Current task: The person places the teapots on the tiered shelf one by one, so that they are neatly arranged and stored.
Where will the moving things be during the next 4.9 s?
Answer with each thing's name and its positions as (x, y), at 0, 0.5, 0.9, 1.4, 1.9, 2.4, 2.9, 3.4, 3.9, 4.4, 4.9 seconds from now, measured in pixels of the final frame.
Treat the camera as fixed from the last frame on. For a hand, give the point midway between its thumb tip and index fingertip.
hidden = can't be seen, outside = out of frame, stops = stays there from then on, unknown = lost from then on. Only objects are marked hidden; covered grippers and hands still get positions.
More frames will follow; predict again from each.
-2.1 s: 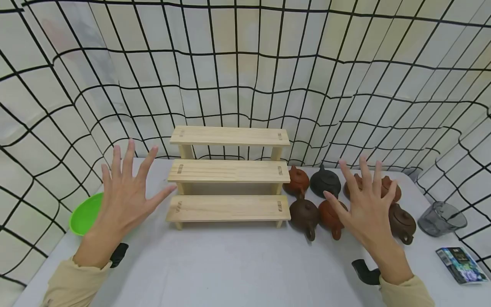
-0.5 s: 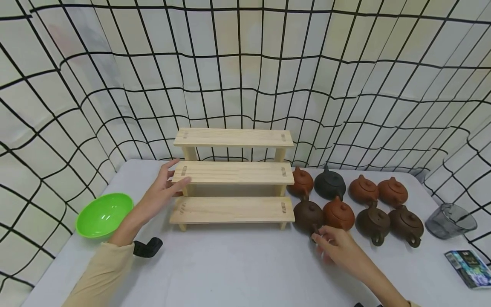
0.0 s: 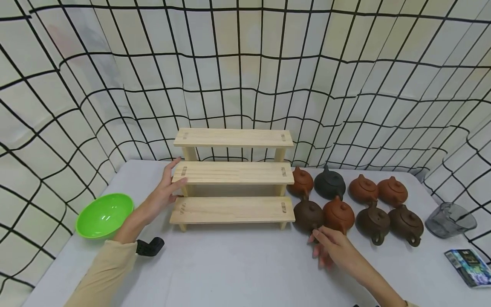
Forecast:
dark brown clay teapot: (308, 216) (308, 215) (308, 217) (314, 216) (287, 182) (235, 146) (204, 129) (199, 126) stops
right hand: (300, 236) (297, 234) (299, 238) (313, 239) (290, 207) (233, 169) (197, 149) (186, 142) (182, 144) (178, 143) (178, 143)

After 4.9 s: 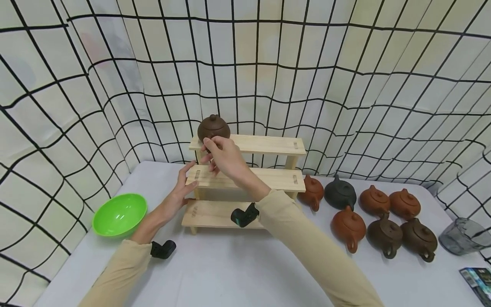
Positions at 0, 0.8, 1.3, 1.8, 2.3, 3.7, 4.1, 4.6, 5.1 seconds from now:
red clay teapot: (348, 226) (348, 226) (348, 226) (348, 226) (351, 226) (353, 220) (337, 191) (276, 146) (257, 132)
right hand: (194, 146) (253, 205) (326, 231) (350, 239) (339, 241) (341, 242) (329, 217) (273, 168) (251, 149)

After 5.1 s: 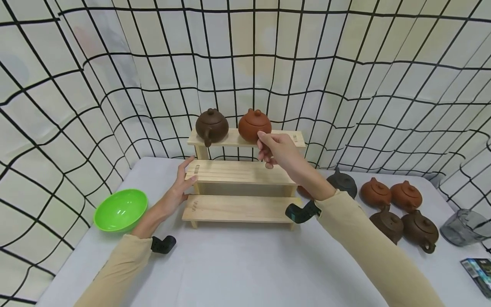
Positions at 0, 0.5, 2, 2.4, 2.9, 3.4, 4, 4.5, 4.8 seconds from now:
right hand: (249, 143) (245, 142) (269, 165) (286, 196) (317, 214) (383, 224) (380, 241) (370, 239) (371, 240)

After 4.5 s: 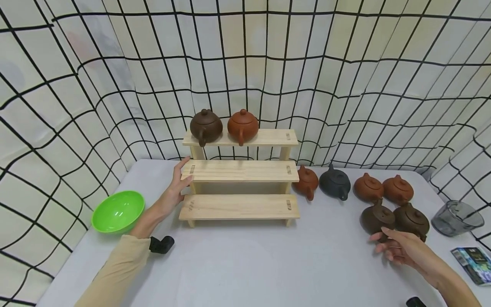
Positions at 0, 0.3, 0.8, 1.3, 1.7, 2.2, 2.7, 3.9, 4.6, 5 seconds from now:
dark brown clay teapot: (377, 218) (378, 219) (378, 220) (377, 221) (354, 189) (296, 136) (281, 126) (276, 127) stops
right hand: (363, 233) (363, 234) (360, 235) (362, 235) (344, 208) (293, 154) (275, 138) (266, 138) (287, 133) (307, 145)

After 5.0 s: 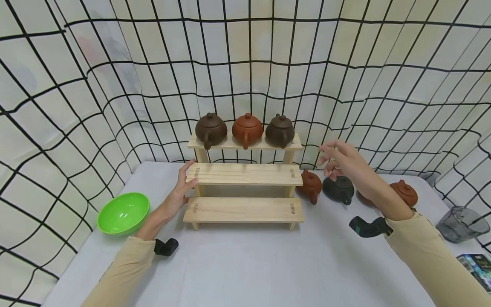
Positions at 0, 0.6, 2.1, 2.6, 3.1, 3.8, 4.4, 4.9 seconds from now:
red clay teapot: (310, 184) (310, 184) (310, 183) (309, 183) (310, 183) (310, 184) (323, 178) (288, 180)
right hand: (311, 148) (320, 186) (300, 196) (299, 196) (300, 196) (306, 195) (325, 191) (297, 196)

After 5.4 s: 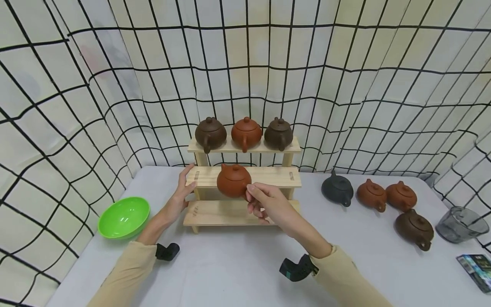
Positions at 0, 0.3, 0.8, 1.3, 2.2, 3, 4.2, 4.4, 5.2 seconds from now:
red clay teapot: (234, 181) (228, 173) (219, 171) (217, 171) (213, 171) stops
right hand: (239, 194) (227, 188) (217, 186) (210, 188) (198, 191) (209, 190) (344, 200) (345, 201) (323, 205)

